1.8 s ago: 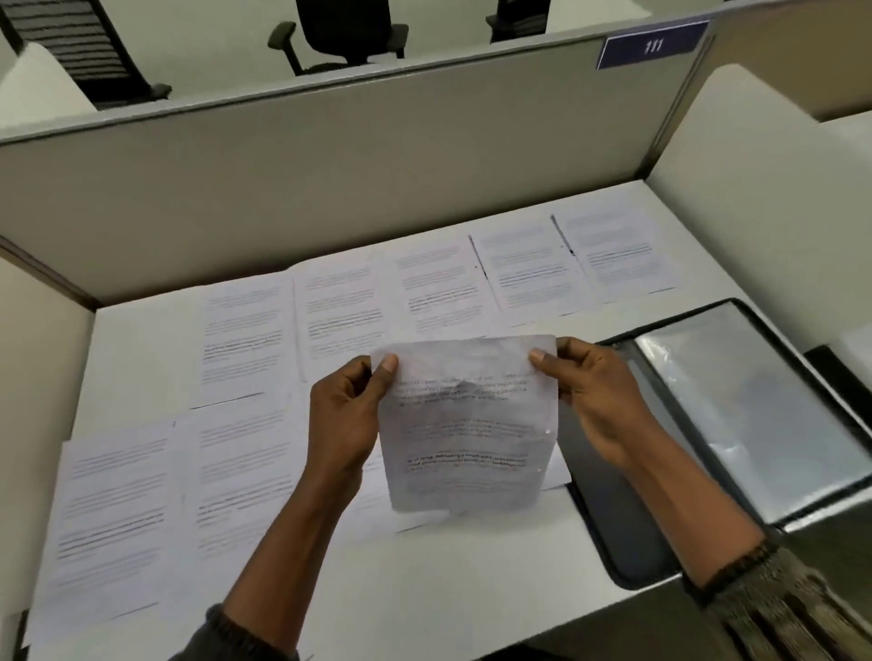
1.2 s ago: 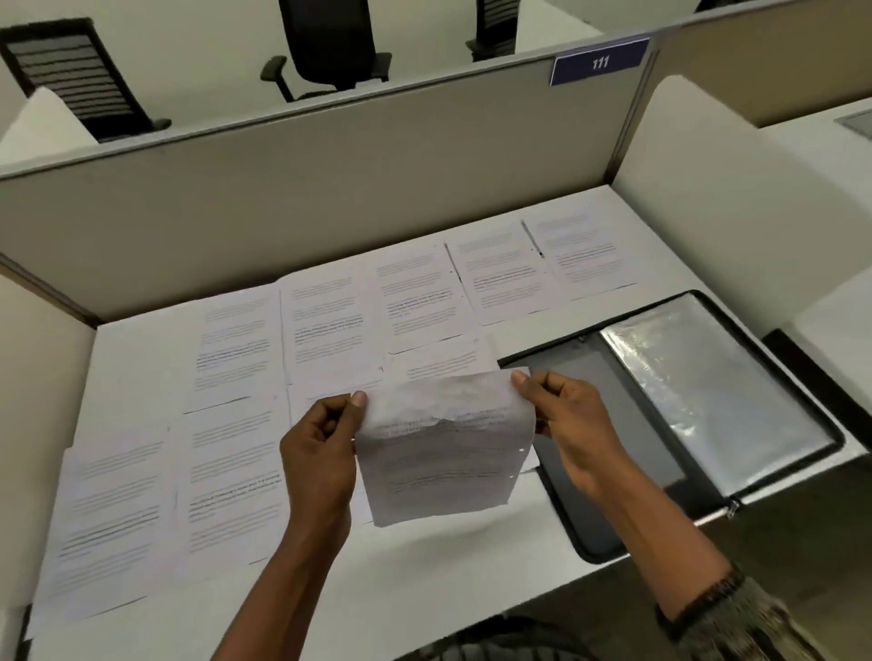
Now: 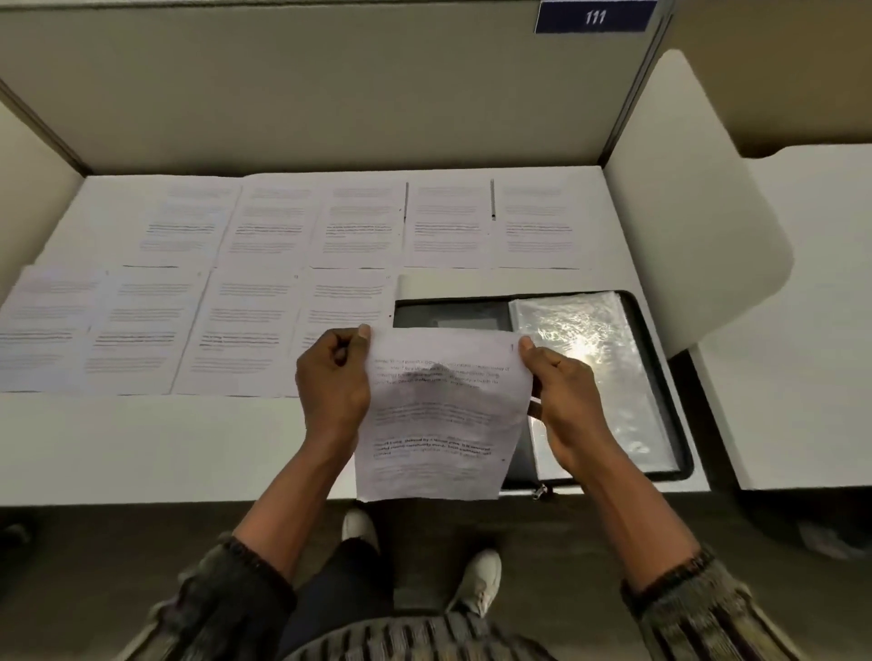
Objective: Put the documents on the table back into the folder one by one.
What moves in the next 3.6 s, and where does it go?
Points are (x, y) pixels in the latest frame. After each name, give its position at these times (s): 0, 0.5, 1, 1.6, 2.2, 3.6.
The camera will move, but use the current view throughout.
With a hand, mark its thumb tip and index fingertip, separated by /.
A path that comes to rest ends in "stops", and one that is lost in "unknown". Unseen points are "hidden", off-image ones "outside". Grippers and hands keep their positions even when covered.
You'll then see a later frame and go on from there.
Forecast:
printed paper sheet: (441, 413) (473, 405) (516, 344) (589, 296) (591, 258) (562, 205)
left hand: (363, 326)/(373, 338) (413, 280)/(417, 314) (478, 325)/(470, 318) (540, 349)/(535, 353) (563, 320)/(524, 323) (576, 311)/(562, 318)
right hand: (524, 340)/(505, 359) (513, 356)/(515, 345) (570, 278)/(575, 276) (569, 242)/(586, 228) (580, 211)/(584, 207) (579, 169)/(569, 164)

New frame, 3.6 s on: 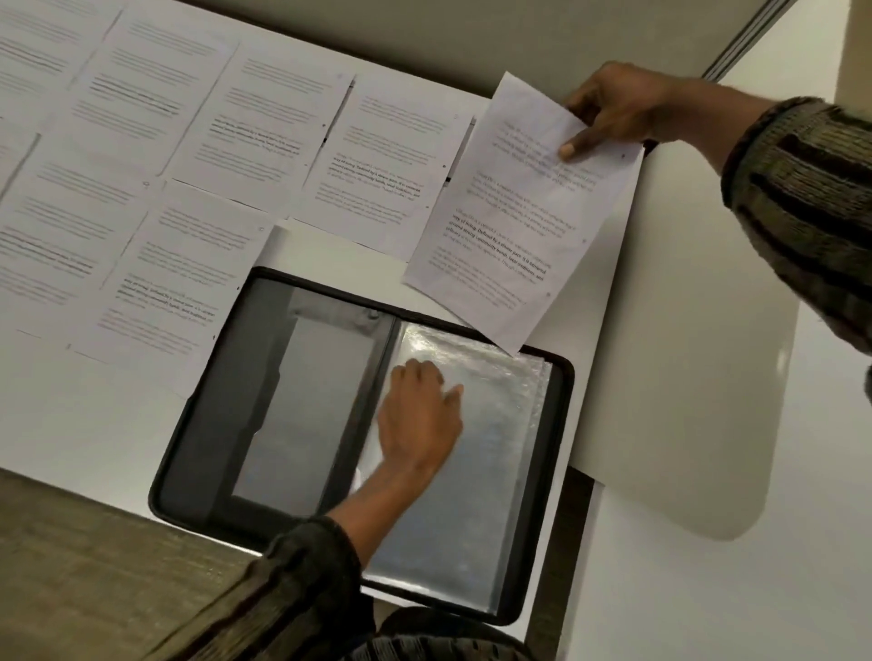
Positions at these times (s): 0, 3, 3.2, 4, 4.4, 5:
printed paper sheet: (523, 211) hidden (482, 252) (498, 258) stops

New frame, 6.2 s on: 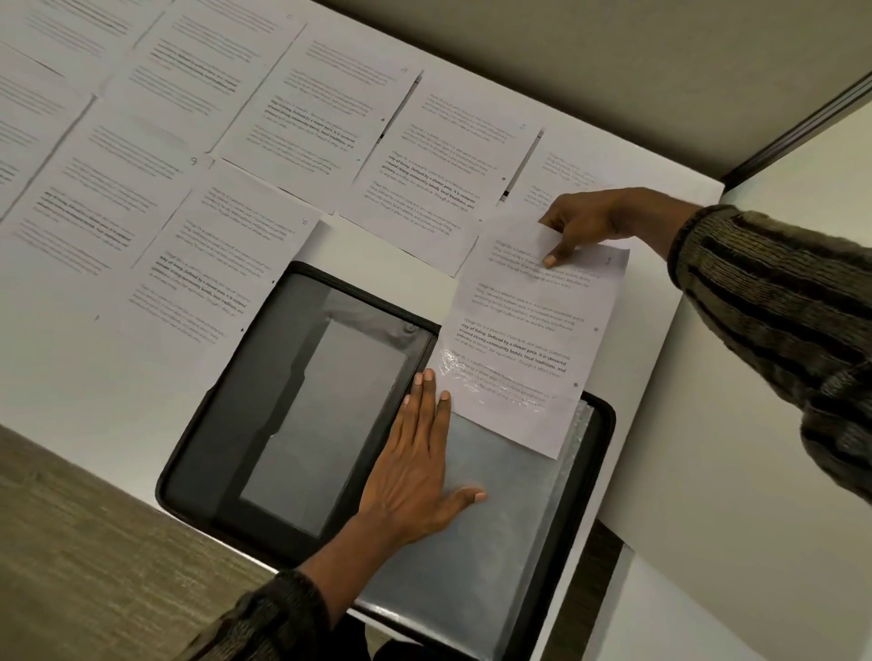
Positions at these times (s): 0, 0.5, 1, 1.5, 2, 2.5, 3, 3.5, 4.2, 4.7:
printed paper sheet: (529, 331) (528, 343) (512, 367) (495, 404) (487, 418) (485, 447) (481, 461) (476, 472) (470, 500) (463, 517)
left hand: (491, 484)/(439, 390) (490, 506)/(439, 409) (498, 532)/(455, 430) (497, 533)/(456, 432) (490, 532)/(453, 431) (465, 535)/(427, 437) (450, 558)/(411, 457) (445, 582)/(406, 475) (442, 586)/(403, 479) (439, 591)/(408, 482)
right hand: (546, 269)/(534, 259) (553, 282)/(542, 273) (541, 307)/(533, 296) (518, 336)/(513, 323) (494, 334)/(492, 329) (478, 348)/(494, 351) (464, 339)/(492, 352) (475, 354)/(476, 350) (453, 383)/(465, 364) (459, 396)/(465, 365)

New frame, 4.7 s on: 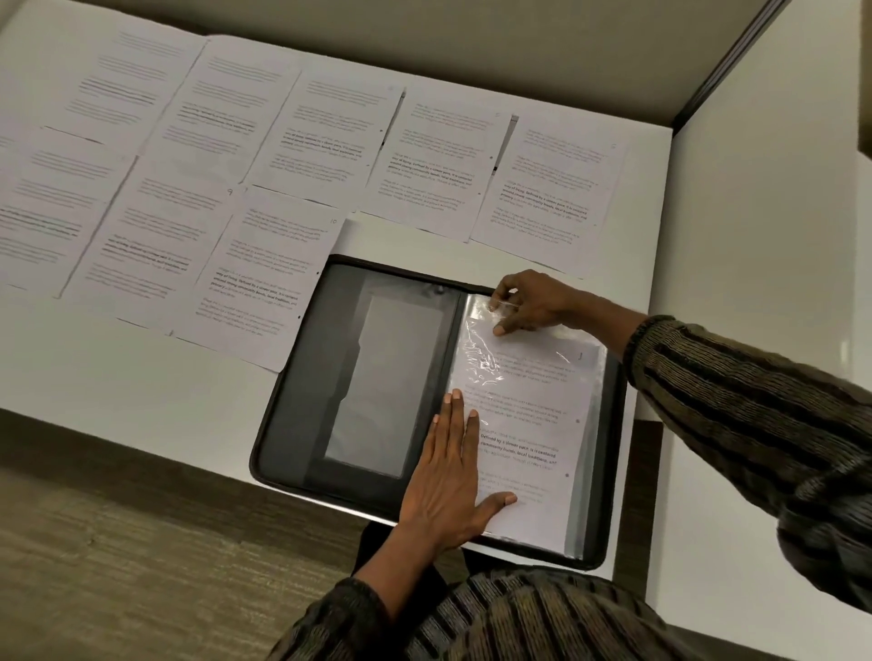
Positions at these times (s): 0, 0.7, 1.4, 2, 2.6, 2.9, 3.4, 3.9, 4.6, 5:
printed paper sheet: (522, 433) (520, 436) (515, 435) (395, 411) (369, 401) (369, 399) (387, 402) stops
clear plastic folder sleeve: (522, 425) (522, 425) (520, 423) (398, 396) (367, 389) (366, 389) (353, 298) stops
left hand: (517, 489)/(470, 407) (509, 494)/(470, 409) (484, 483)/(472, 411) (380, 363)/(412, 372) (308, 389)/(282, 403) (306, 388)/(280, 389) (325, 400)/(298, 399) (185, 355)/(167, 348) outside (3, 127)/outside
right hand: (496, 332)/(494, 308) (535, 333)/(556, 314) (560, 400)/(576, 389) (435, 387)/(416, 369) (355, 460)/(374, 382) (355, 463)/(373, 382) (369, 430)/(382, 390) (256, 355)/(271, 309) (70, 181)/(113, 125) (63, 136)/(103, 85)

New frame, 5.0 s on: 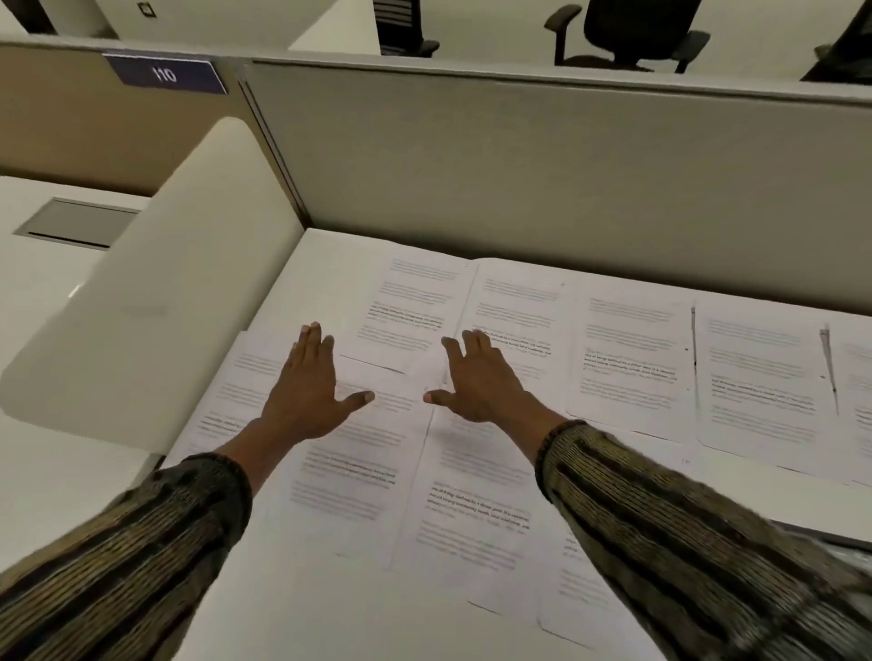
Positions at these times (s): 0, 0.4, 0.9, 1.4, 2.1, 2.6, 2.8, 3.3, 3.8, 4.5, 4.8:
printed paper sheet: (411, 308) (411, 308) (408, 311) (405, 291) (403, 373) (524, 520) (623, 617) outside outside outside outside
left hand: (373, 388)/(323, 332) (376, 328)/(345, 298) (387, 304)/(362, 307) (372, 287)/(365, 290) (357, 348)/(378, 336) (481, 502)/(484, 487) (572, 590)/(567, 584) outside (837, 582)/(836, 585) outside outside
right hand: (425, 391)/(451, 334) (402, 360)/(430, 315) (400, 355)/(429, 318) (415, 323)/(443, 303) (428, 382)/(418, 388) (585, 572)/(596, 530) outside/(717, 658) outside outside outside outside

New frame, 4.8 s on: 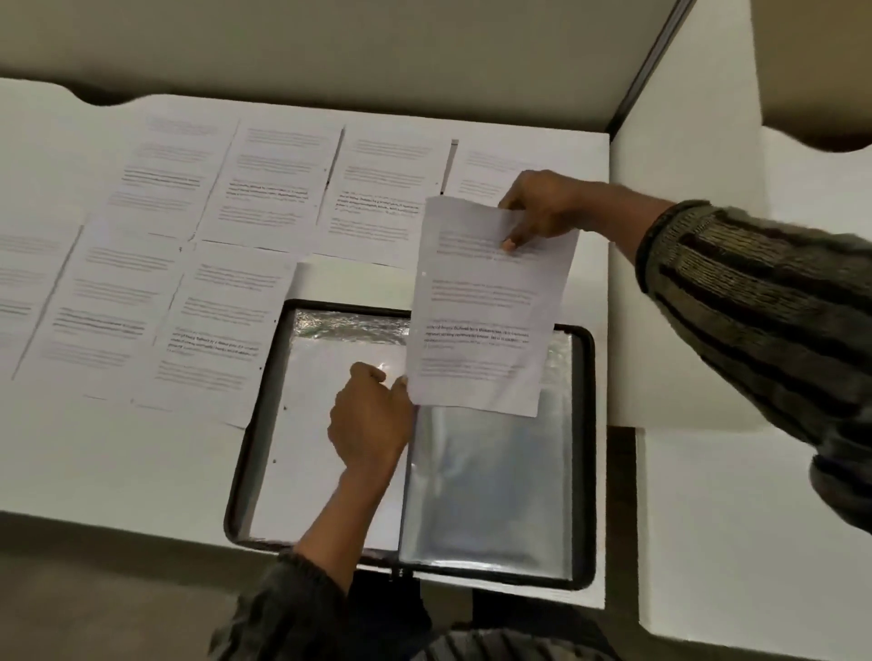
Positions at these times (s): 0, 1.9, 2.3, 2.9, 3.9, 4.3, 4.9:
printed paper sheet: (486, 307) (554, 206) hidden hidden (495, 260) stops
left hand: (402, 376)/(386, 383) (506, 373)/(508, 380) unknown
right hand: (502, 250)/(502, 233) (575, 156)/(565, 141) unknown

